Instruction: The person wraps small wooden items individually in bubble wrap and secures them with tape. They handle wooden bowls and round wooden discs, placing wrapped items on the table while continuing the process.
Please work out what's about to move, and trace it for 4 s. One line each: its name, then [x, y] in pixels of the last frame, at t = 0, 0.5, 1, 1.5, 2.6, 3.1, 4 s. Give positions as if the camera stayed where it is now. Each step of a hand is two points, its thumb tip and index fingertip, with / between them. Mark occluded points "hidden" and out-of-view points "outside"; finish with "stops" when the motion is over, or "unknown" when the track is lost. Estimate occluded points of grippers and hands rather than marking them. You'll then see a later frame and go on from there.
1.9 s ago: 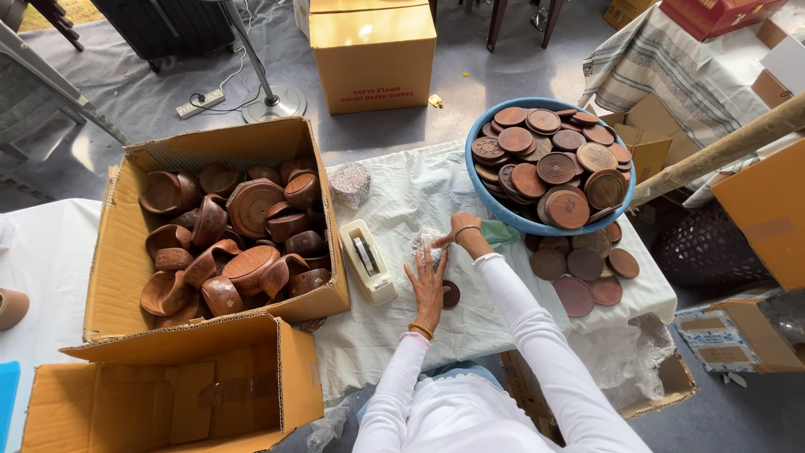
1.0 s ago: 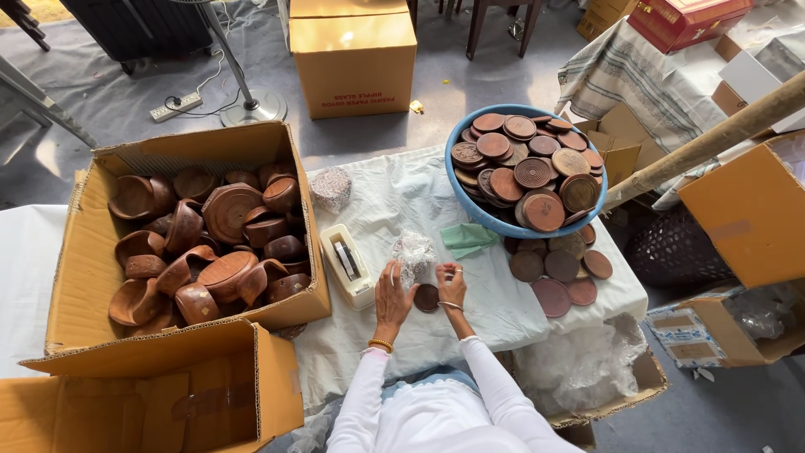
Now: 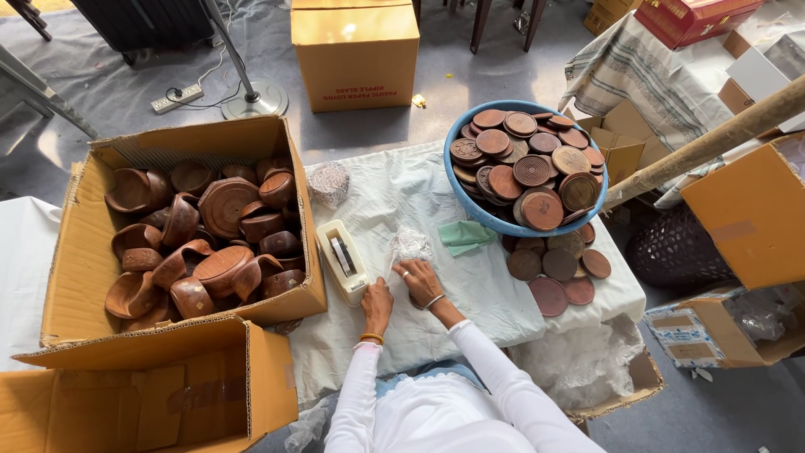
bubble-wrapped wooden item: [413, 249] [419, 251] [420, 251] [419, 261] [410, 268] [404, 265] [413, 264]
left hand: [389, 286]/[382, 282] [405, 285]/[402, 281] [401, 281]/[407, 272] [415, 287]/[391, 261] [391, 271]/[390, 270] [397, 273]/[386, 265] [408, 282]/[405, 281]
right hand: [406, 280]/[393, 263] [400, 266]/[397, 262] [409, 295]/[396, 263] [413, 295]/[438, 245] [409, 263]/[406, 241] [398, 267]/[393, 261] [409, 259]/[410, 257]

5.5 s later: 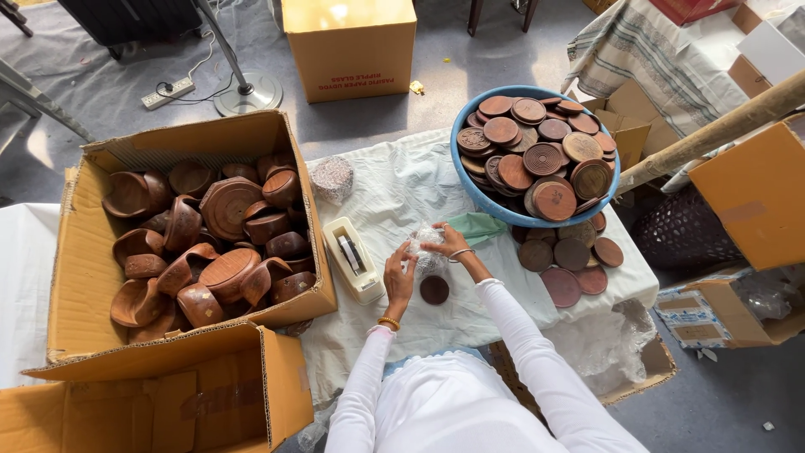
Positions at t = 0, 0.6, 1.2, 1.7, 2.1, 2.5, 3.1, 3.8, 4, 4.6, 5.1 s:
left hand: [417, 257]/[414, 244] [426, 272]/[422, 240] [426, 272]/[421, 239] [421, 266]/[419, 233] [418, 262]/[419, 231] [421, 265]/[417, 231] [422, 262]/[418, 229] [428, 256]/[418, 235] [428, 256]/[420, 239] [421, 260]/[420, 252] [421, 263]/[422, 250]
right hand: [420, 246]/[435, 224] [423, 244]/[435, 224] [352, 273]/[368, 266] [359, 281]/[376, 280] [359, 275]/[376, 268] [372, 280]/[384, 273] [372, 284]/[378, 278] [412, 233]/[417, 227] [411, 236]/[416, 229] [411, 235]/[431, 221] [417, 225]/[440, 217]

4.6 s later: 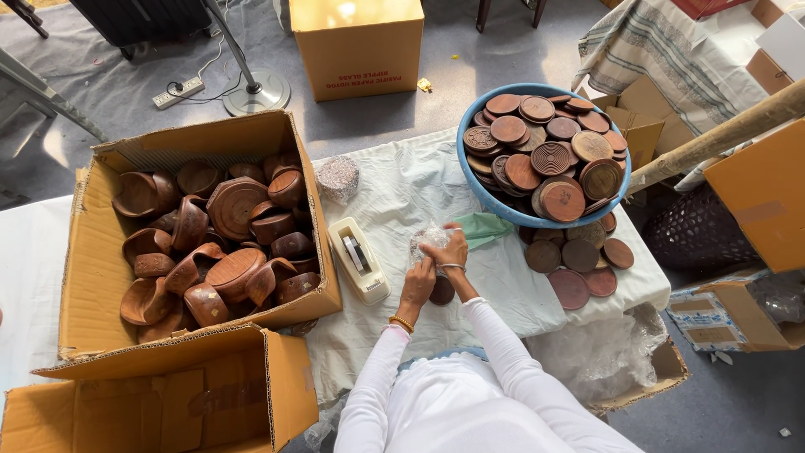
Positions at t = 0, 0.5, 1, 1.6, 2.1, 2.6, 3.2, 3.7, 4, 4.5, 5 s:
bubble-wrapped wooden item: [430, 245] [429, 247] [422, 255] [426, 262] [422, 264] [417, 255] [418, 254] [419, 258] stops
left hand: [431, 269]/[430, 261] [431, 272]/[432, 259] [400, 262]/[390, 242] [415, 264]/[410, 247] [422, 278]/[417, 244] [428, 274]/[420, 244] [417, 270]/[420, 242] [416, 277]/[421, 245] [423, 276]/[421, 251] [424, 282]/[427, 254] [419, 279]/[429, 255]
right hand: [421, 243]/[442, 229] [427, 233]/[450, 225] [426, 274]/[448, 241] [423, 264]/[431, 267] [437, 247]/[430, 256] [353, 282]/[361, 279] [346, 281]/[356, 287] [375, 307]/[383, 300] [390, 269]/[394, 262] [435, 241]/[438, 255] [424, 242]/[429, 253]

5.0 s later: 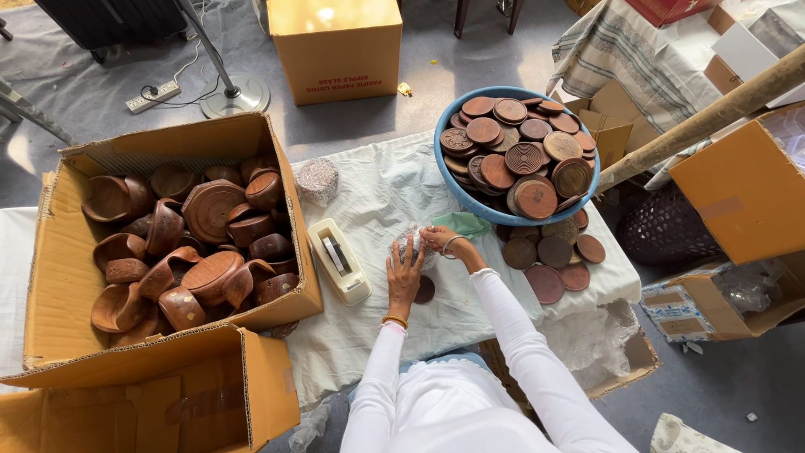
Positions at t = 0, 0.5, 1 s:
right hand: [419, 229]/[423, 240] [422, 244]/[436, 253] [426, 244]/[443, 260]

